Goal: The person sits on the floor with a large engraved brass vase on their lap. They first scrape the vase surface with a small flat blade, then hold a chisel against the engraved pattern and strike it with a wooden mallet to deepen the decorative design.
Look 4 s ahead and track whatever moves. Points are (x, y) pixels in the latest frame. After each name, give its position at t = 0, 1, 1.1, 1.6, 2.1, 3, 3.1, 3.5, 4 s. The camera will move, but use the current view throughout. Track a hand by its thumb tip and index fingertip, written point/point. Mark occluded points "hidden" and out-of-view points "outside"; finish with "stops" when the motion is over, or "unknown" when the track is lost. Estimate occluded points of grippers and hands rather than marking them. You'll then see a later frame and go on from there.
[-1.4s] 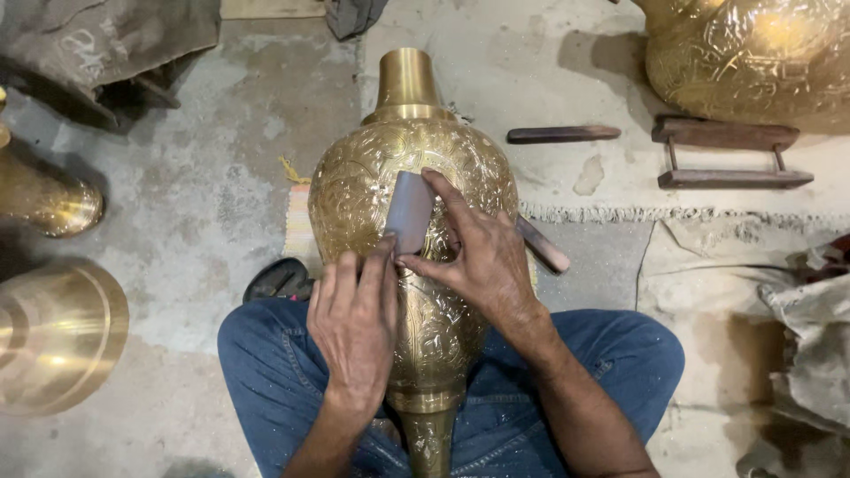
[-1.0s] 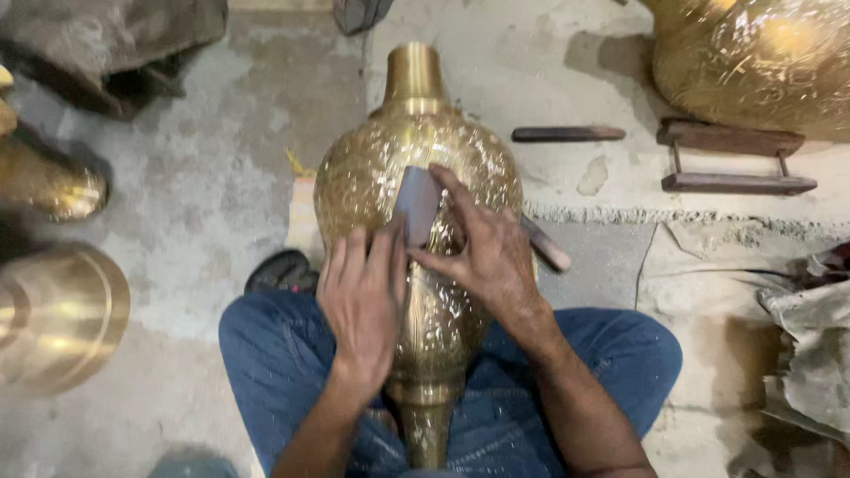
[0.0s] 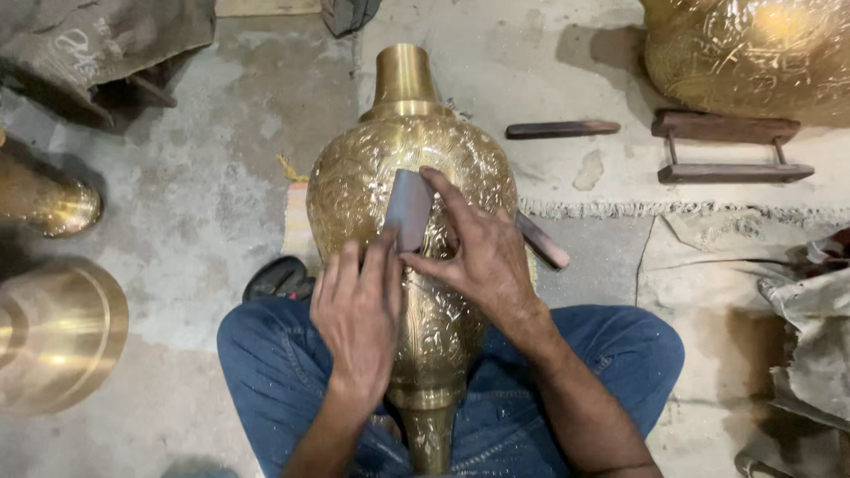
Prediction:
left hand: (394, 238)/(388, 210) (399, 240)/(400, 223) (398, 240)/(397, 221) (383, 250)/(389, 236) (384, 247)/(399, 243) (392, 252)/(399, 240) (391, 252)/(399, 241) (397, 257)/(400, 241) (403, 263)/(397, 239)
right hand: (399, 260)/(433, 161) (404, 272)/(427, 178) (401, 272)/(416, 186) (412, 256)/(407, 211) (414, 248)/(406, 230) (423, 236)/(411, 229) stops

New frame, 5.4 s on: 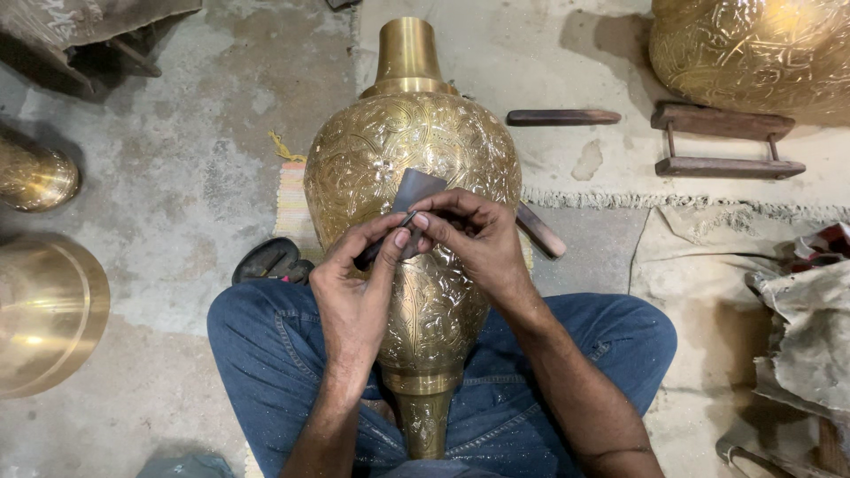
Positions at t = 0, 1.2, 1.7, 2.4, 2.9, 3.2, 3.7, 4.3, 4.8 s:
left hand: (402, 239)/(397, 219) (400, 237)/(398, 218) (399, 231)/(398, 215) (395, 229)/(397, 213) (382, 244)/(380, 223) (389, 251)/(384, 223) (388, 254)/(383, 230) (386, 253)/(383, 231) (386, 260)/(380, 235)
right hand: (426, 222)/(418, 208) (424, 223)/(418, 212) (425, 224)/(419, 206) (423, 222)/(419, 206) (396, 277)/(408, 181) (404, 275)/(423, 173) stops

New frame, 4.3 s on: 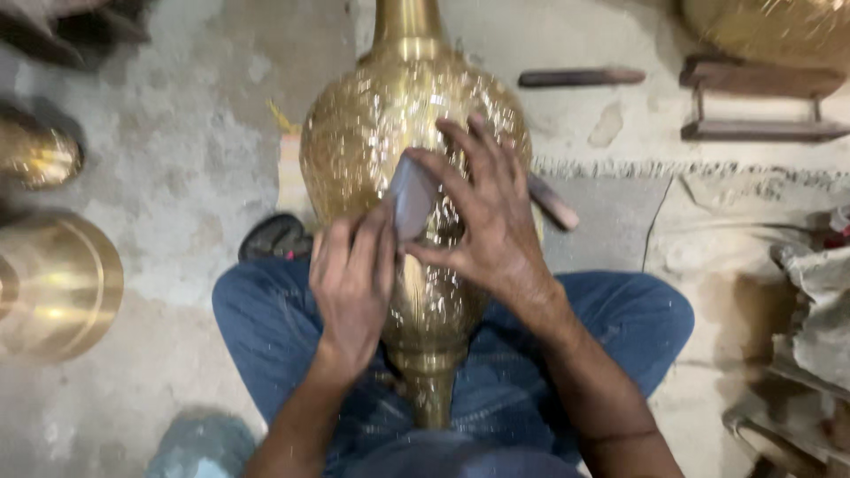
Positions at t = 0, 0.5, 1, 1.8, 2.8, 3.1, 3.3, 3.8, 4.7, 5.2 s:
left hand: (386, 233)/(381, 211) (386, 240)/(379, 215) (386, 232)/(384, 209) (383, 229)/(375, 206) (392, 223)/(384, 195) (390, 222)/(384, 197) (387, 225)/(379, 197) (388, 218)/(385, 192) stops

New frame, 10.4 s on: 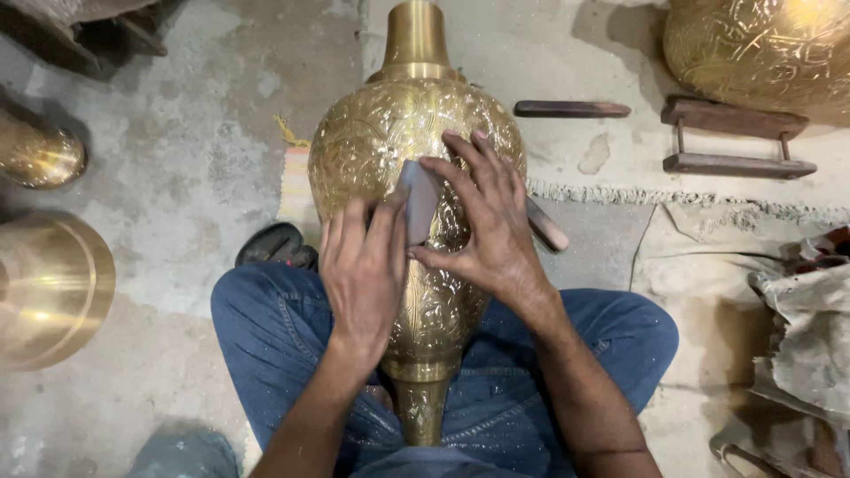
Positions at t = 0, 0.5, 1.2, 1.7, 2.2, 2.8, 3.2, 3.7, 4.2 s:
left hand: (399, 214)/(398, 190) (398, 223)/(396, 197) (397, 217)/(395, 192) (397, 215)/(395, 187) (384, 214)/(386, 197) (398, 228)/(399, 198) (397, 217)/(397, 197) (395, 222)/(391, 195) (391, 230)/(393, 207)

